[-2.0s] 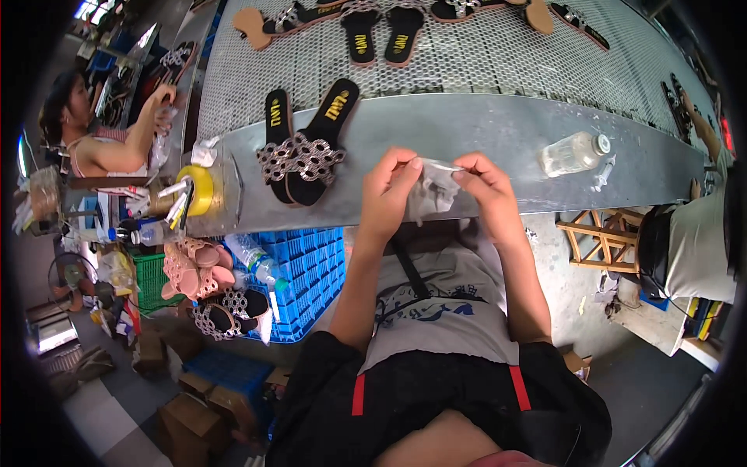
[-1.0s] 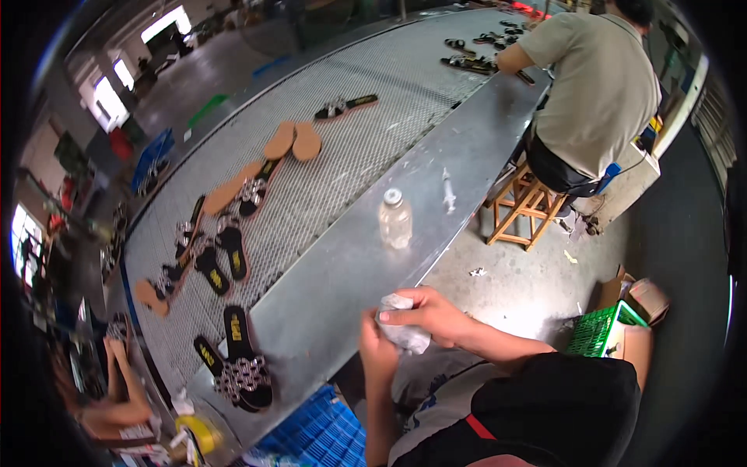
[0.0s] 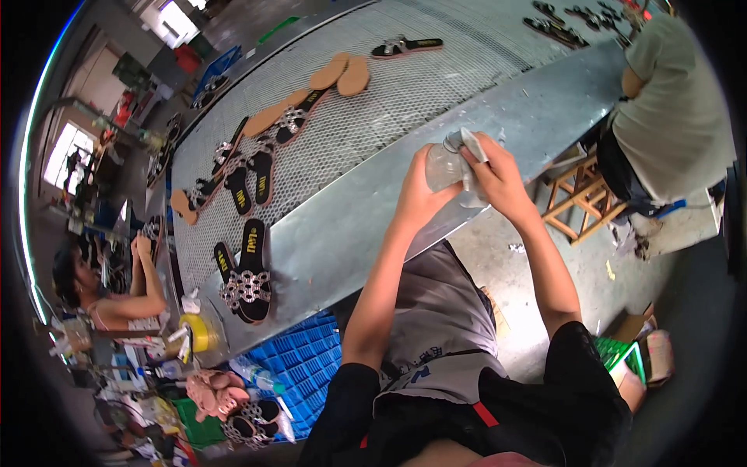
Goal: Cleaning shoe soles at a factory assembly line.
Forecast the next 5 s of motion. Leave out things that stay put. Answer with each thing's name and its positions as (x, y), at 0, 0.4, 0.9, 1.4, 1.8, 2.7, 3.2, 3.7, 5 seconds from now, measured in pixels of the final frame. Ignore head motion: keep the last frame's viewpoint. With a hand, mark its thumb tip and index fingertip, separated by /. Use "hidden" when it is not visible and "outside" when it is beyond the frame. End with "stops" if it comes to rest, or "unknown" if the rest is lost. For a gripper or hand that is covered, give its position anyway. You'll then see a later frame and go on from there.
white-grey cleaning cloth: (472, 166) (526, 249) (527, 277) (530, 273) (558, 277) (533, 262) (519, 254) (513, 273) (460, 285)
clear plastic bottle with white cap: (444, 165) (500, 243) (508, 266) (512, 259) (523, 245) (457, 143) (458, 150) stops
black sandal with rhinestone strap: (253, 272) (253, 272) (253, 272) (253, 272) (253, 272) (253, 272) (258, 267) (308, 265) (316, 254)
left hand: (463, 185)/(436, 144) (497, 266)/(487, 225) (499, 286)/(495, 256) (503, 277)/(500, 249) (522, 272)/(520, 228) (474, 167)/(450, 131) (267, 253)/(246, 248) (296, 247)/(293, 224) (286, 290)/(288, 275)
right hand: (463, 153)/(457, 140) (523, 236)/(517, 229) (525, 266)/(521, 262) (532, 258)/(526, 255) (564, 262)/(561, 261) (554, 293)/(553, 290) (517, 257)/(513, 254) (509, 261)/(510, 262) (455, 270)/(453, 268)

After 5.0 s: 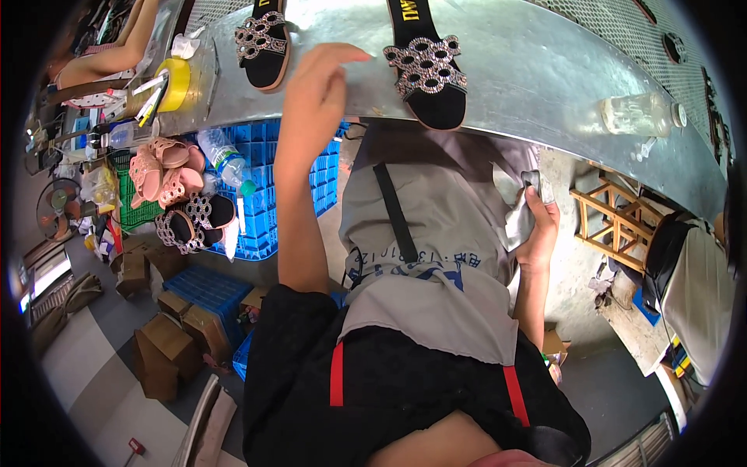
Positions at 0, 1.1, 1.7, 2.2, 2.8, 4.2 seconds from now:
white-grey cleaning cloth: (523, 208) (510, 158) (494, 148) (500, 153) (497, 142) (497, 139)
black sandal with rhinestone strap: (423, 56) (464, 66) (471, 76) (484, 94) (488, 102) (495, 104)
left hand: (344, 73)/(362, 56) (492, 75)/(502, 60) (500, 81)/(508, 74) (494, 84)/(501, 70) (501, 93)/(501, 82) (503, 84)/(506, 73)
right hand: (530, 191)/(529, 187) (518, 176)/(510, 147) (515, 168)/(493, 141) (520, 179)/(497, 147) (520, 168)/(497, 140) (518, 163)/(494, 130)

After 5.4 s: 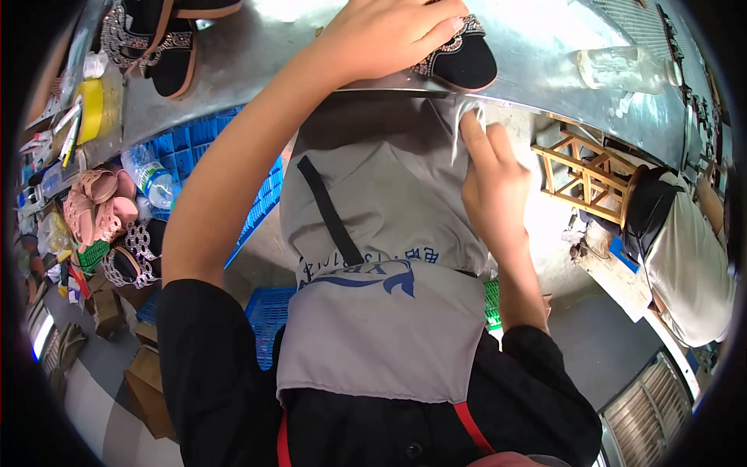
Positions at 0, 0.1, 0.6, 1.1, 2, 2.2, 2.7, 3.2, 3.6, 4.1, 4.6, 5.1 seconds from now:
white-grey cleaning cloth: (465, 123) (457, 151) (444, 267) (459, 214) (662, 91) (648, 151) (560, 224) (653, 184) (655, 95) (651, 93) (550, 165) (501, 175)
clear plastic bottle with white cap: (624, 69) (624, 69) (624, 69) (624, 69) (611, 61) (611, 117) (548, 196) (621, 148) (615, 59) (599, 56) stops
black sandal with rhinestone strap: (434, 44) (434, 37) (403, 18) (403, 18) (403, 18) (403, 18) (403, 18) (403, 18) (403, 18) (403, 11) (434, 24) (412, 185)
left hand: (453, 27)/(458, 14) (451, 25)/(456, 13) (460, 241)/(467, 222) (440, 185)/(439, 183) (608, 94)/(609, 37) (596, 146)/(606, 87) (529, 215)/(538, 181) (595, 177)/(614, 133) (605, 96)/(609, 38) (450, 70)/(508, 23) (437, 56)/(477, 1) (446, 164)/(392, 104)
right hand: (475, 160)/(458, 117) (465, 180)/(453, 144) (427, 269)/(415, 243) (468, 208)/(449, 189) (655, 94)/(664, 68) (645, 141)/(642, 128) (567, 210)/(561, 208) (647, 176)/(650, 163) (653, 87)/(654, 67) (655, 80)/(655, 59) (555, 152)/(554, 137) (498, 169)/(487, 158)

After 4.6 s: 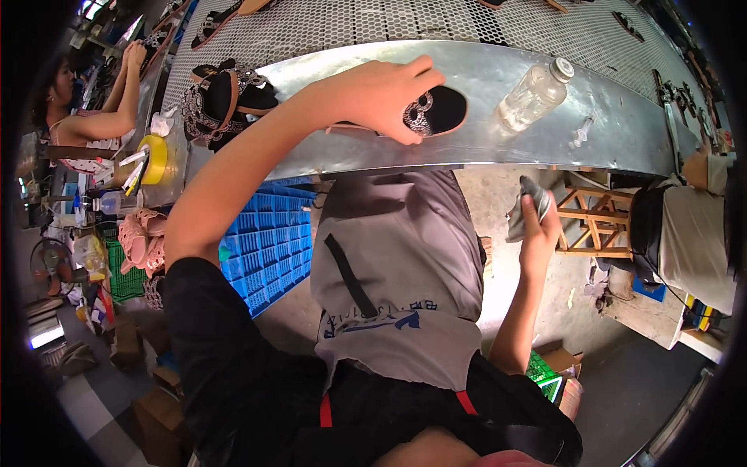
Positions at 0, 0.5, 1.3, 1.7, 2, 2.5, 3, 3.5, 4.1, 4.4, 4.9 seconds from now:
white-grey cleaning cloth: (526, 208) (474, 221) (450, 219) (476, 201) (461, 181) (450, 136) (455, 149) (456, 161) (456, 155) (451, 158) (446, 159)
black sandal with rhinestone strap: (403, 113) (400, 236) (392, 225) (407, 140) (397, 127) (387, 130) (385, 142) (379, 147) (378, 147) (381, 150) (373, 165)
left hand: (410, 137)/(433, 87) (422, 215)/(385, 178) (421, 232)/(378, 180) (429, 146)/(421, 97) (415, 147)/(417, 122) (410, 155)/(410, 139) (401, 161)/(401, 144) (405, 164)/(401, 153) (403, 172)/(396, 157) (399, 173)/(391, 157) (401, 161)/(394, 146)
right hand: (528, 195)/(526, 182) (470, 216)/(461, 210) (449, 230)/(427, 205) (464, 202)/(460, 188) (458, 195)/(451, 161) (448, 167)/(439, 148) (456, 175)/(451, 162) (465, 183)/(452, 169) (461, 177)/(439, 160) (458, 175)/(430, 158) (451, 177)/(439, 167)

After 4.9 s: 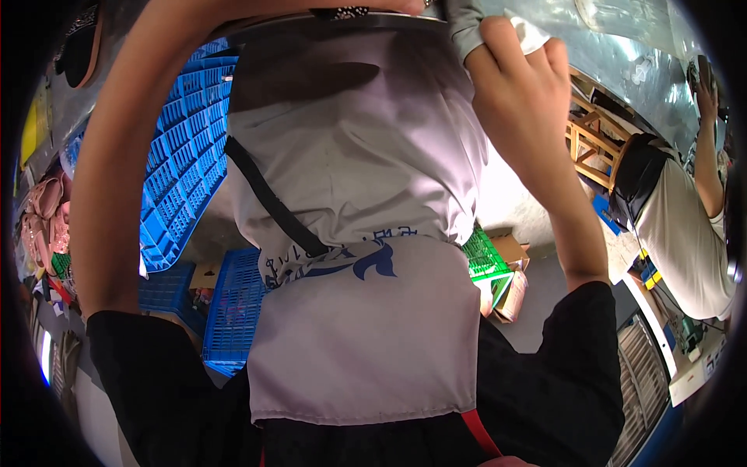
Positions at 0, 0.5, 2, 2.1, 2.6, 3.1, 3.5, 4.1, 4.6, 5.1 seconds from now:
white-grey cleaning cloth: (479, 28) (472, 99) (503, 59) (501, 62) (508, 52) (506, 59) (496, 65) (484, 70) (474, 71) (443, 34)
black sandal with rhinestone strap: (348, 12) (394, 0) outside outside outside outside outside outside outside outside
left hand: (409, 12)/outside (414, 29)/(404, 6) (435, 49)/(428, 20) (435, 51)/(428, 22) (435, 48)/(428, 20) (438, 48)/(430, 23) (431, 47)/(425, 22) (432, 48)/(425, 20) (427, 46)/(420, 19) (415, 58)/(410, 35)
right hand: (478, 57)/(464, 36) (474, 132)/(461, 96) (466, 42)/(474, 28) (467, 43)/(476, 29) (463, 43)/(471, 30) (463, 48)/(470, 32) (459, 49)/(468, 33) (455, 54)/(463, 38) (455, 93)/(452, 33) (440, 82)/(437, 11)

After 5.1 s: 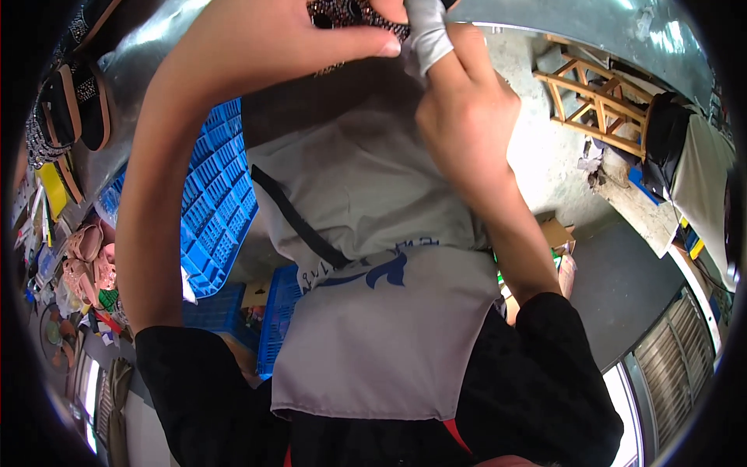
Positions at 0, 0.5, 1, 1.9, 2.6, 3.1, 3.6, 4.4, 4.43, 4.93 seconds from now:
white-grey cleaning cloth: (427, 35) (431, 33) (436, 57) (450, 81) (476, 104) (425, 71) (429, 54) (493, 124) (500, 112) (522, 108)
black sandal with rhinestone strap: (341, 14) (340, 13) (344, 23) (336, 21) (340, 28) (340, 30) (337, 20) (337, 28) (334, 29) (341, 23)
left hand: (391, 72)/(382, 51) (393, 78)/(389, 54) (382, 62)/(372, 44) (372, 49)/(367, 31) (375, 63)/(369, 45) (379, 62)/(367, 41) (379, 64)/(377, 39) (370, 64)/(364, 49) (370, 64)/(365, 49) (375, 60)/(373, 44)
right hand: (439, 83)/(412, 15) (447, 92)/(419, 22) (443, 96)/(425, 23) (461, 114)/(445, 50) (458, 93)/(444, 88) (437, 102)/(410, 36) (447, 101)/(407, 33) (473, 116)/(469, 101) (482, 114)/(480, 102) (516, 81)/(505, 91)

